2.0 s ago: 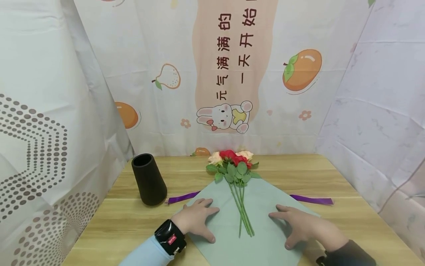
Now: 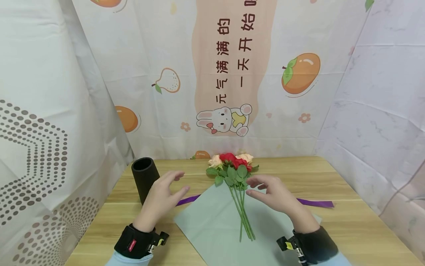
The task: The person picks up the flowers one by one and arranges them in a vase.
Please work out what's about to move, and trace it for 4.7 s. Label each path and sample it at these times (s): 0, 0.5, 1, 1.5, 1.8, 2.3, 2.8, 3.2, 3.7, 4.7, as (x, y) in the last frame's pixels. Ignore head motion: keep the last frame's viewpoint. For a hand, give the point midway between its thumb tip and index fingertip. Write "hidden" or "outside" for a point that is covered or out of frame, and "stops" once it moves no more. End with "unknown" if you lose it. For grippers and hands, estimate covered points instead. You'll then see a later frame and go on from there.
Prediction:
black vase: (146, 179) (146, 179) (146, 179) (146, 179) (150, 182) (149, 182) (149, 183) (149, 183) (149, 181) (164, 176)
left hand: (190, 182) (172, 175) (150, 168) (145, 170) (146, 171) (149, 174) (150, 175) (151, 175) (151, 174) (168, 171)
right hand: (250, 189) (245, 187) (234, 187) (222, 190) (218, 192) (204, 197) (199, 203) (202, 200) (208, 194) (214, 189)

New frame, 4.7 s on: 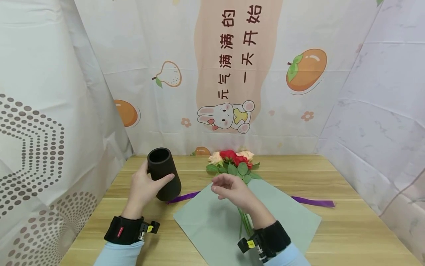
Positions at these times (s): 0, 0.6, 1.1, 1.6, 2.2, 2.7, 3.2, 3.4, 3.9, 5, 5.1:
black vase: (165, 174) (181, 173) (187, 175) stops
left hand: (168, 168) (185, 166) (193, 168) (194, 168) (194, 169) stops
right hand: (215, 187) (219, 186) (220, 187) (220, 188) (219, 188) (225, 180) (237, 173) (243, 170) (253, 168) (255, 187) (254, 186)

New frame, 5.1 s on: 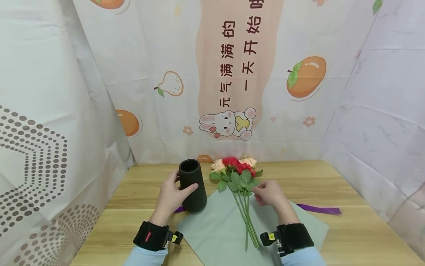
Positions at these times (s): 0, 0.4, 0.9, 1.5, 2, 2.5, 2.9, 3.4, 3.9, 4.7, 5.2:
peach rose: (247, 191) (247, 191) (247, 192) (247, 192) (247, 191) (249, 193) (256, 187) (258, 182) (255, 174) (246, 152) (241, 139)
right hand: (258, 193) (257, 197) (255, 192) (252, 193) (253, 197) (254, 196) (261, 189) (262, 183) (261, 174) (251, 154) (245, 140)

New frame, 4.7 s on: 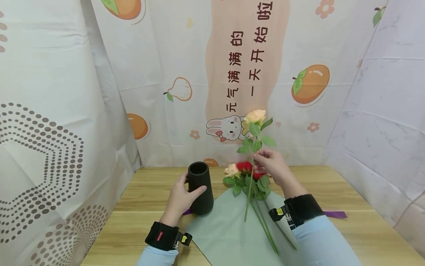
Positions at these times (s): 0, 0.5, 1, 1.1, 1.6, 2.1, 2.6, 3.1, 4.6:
peach rose: (254, 155) (249, 142) (245, 131) (244, 129) (241, 119) (239, 116) (235, 115) (231, 118) (216, 128)
right hand: (258, 157) (253, 143) (248, 131) (247, 128) (243, 119) (240, 116) (236, 117) (232, 121) (218, 133)

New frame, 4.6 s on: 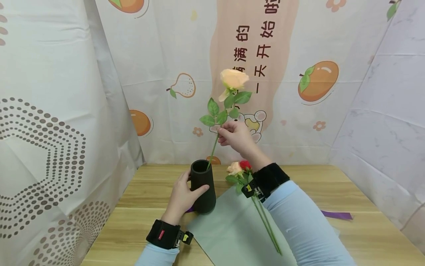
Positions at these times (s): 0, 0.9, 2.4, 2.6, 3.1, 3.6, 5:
peach rose: (220, 126) (208, 137) (196, 153) (196, 153) (188, 152) stops
right hand: (221, 131) (210, 143) (201, 163) (200, 164) (199, 166) (199, 167) (220, 159)

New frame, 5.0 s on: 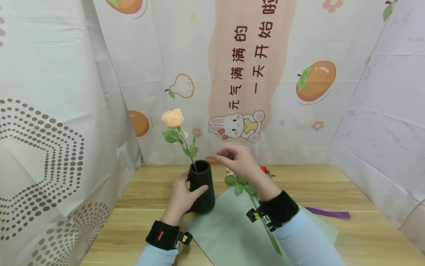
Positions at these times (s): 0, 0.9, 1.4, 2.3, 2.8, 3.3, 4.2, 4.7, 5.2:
right hand: (219, 159) (247, 168) (260, 176) (272, 193) (268, 201) (266, 205) stops

